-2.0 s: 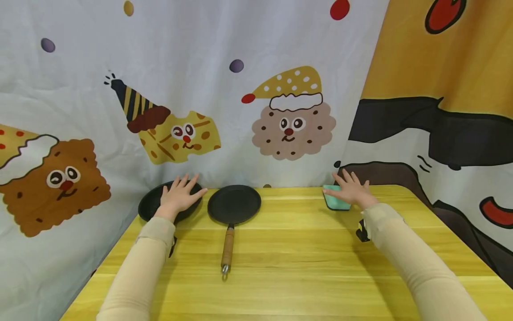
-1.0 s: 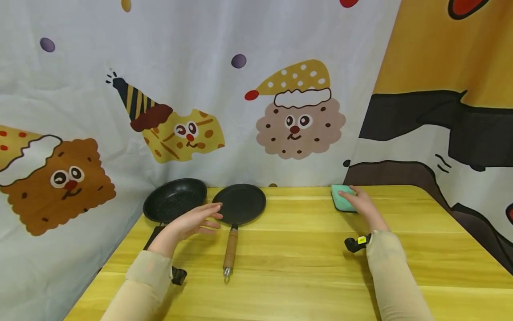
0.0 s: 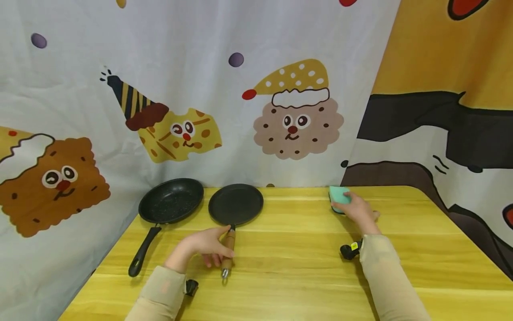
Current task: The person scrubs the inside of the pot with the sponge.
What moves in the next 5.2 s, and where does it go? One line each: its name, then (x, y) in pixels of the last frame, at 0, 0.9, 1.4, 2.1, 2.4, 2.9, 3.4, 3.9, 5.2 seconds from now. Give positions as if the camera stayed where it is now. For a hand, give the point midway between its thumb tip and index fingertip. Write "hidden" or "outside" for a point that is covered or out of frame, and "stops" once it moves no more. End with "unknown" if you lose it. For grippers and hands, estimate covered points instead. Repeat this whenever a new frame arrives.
flat black pan with wooden handle: (236, 210) (248, 213) (265, 213) stops
mint green sponge with dark scouring side: (341, 199) (343, 202) (340, 200) (312, 199) (300, 204) (286, 213) (281, 217) (275, 218) (258, 213)
left hand: (233, 240) (246, 246) (261, 245) (265, 244) (265, 244) (265, 244) (264, 245) (264, 245) (269, 246)
right hand: (341, 198) (346, 199) (343, 196) (313, 196) (300, 204) (287, 215) (282, 218) (274, 220) (255, 218)

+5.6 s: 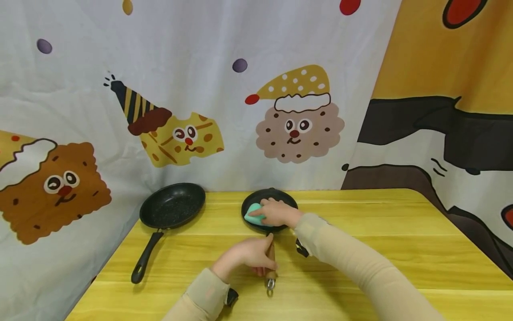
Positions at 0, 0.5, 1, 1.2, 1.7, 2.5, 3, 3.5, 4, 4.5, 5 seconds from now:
mint green sponge with dark scouring side: (257, 215) (253, 211) (252, 205) (252, 204) (255, 201) (271, 198) (281, 204) (288, 209) (289, 215) (281, 221) (268, 224)
right hand: (255, 219) (251, 214) (249, 208) (249, 207) (253, 203) (270, 200) (281, 204) (282, 209) (282, 214) (276, 218) (262, 221)

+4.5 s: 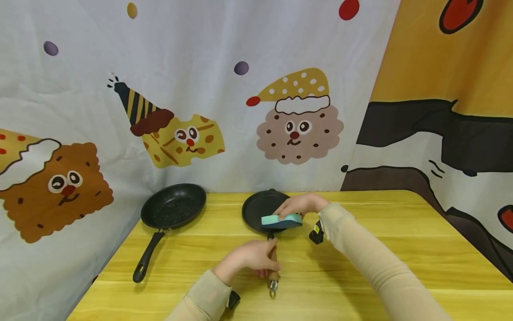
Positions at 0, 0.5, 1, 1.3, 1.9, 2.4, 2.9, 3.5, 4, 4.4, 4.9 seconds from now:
mint green sponge with dark scouring side: (281, 221) (268, 224) (258, 219) (257, 216) (253, 210) (252, 208) (256, 201) (267, 199) (274, 204) (276, 209) (274, 214)
right hand: (276, 218) (263, 221) (254, 221) (253, 218) (251, 213) (250, 210) (254, 203) (266, 200) (273, 204) (274, 210) (272, 216)

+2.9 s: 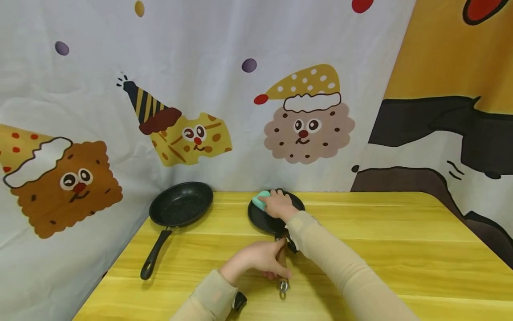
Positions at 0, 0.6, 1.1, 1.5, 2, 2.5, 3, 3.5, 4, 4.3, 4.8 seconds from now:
mint green sponge with dark scouring side: (263, 201) (274, 198) (282, 204) (283, 209) (281, 214) (275, 216) (267, 215) (264, 213) (264, 206) (268, 203) (278, 201)
right hand: (261, 203) (273, 200) (280, 204) (281, 211) (279, 216) (272, 219) (264, 217) (261, 216) (262, 207) (266, 204) (277, 201)

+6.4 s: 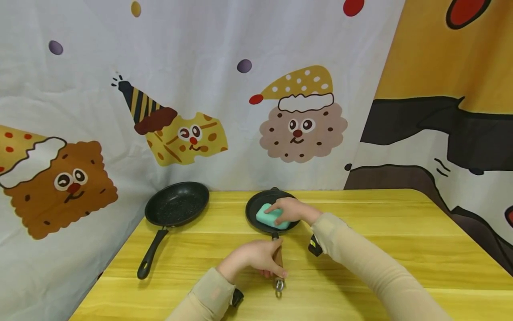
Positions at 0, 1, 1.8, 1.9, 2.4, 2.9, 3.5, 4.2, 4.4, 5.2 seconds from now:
mint green sponge with dark scouring side: (272, 217) (258, 212) (264, 202) (267, 201) (278, 203) (280, 208) (276, 215) (264, 217) (260, 217) (255, 207)
right hand: (271, 220) (256, 215) (263, 202) (265, 200) (277, 203) (278, 209) (274, 218) (262, 222) (258, 221) (253, 208)

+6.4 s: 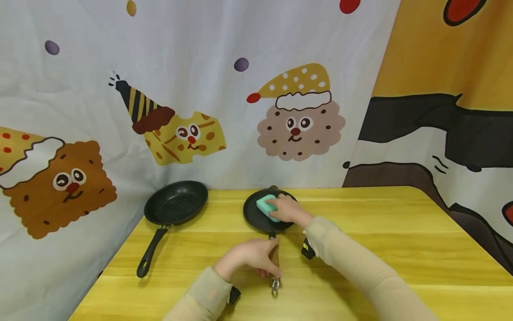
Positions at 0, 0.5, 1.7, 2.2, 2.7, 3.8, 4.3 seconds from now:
flat black pan with wooden handle: (271, 217) (272, 217) (277, 215) (289, 215) (311, 215) (333, 211) (333, 211)
mint green sponge with dark scouring side: (269, 208) (285, 194) (308, 194) (326, 190) (345, 188) (366, 188) (365, 188)
left hand: (283, 256) (282, 254) (280, 252) (295, 253) (318, 253) (338, 247) (238, 212)
right hand: (267, 208) (287, 190) (314, 189) (333, 187) (352, 185) (374, 185) (374, 186)

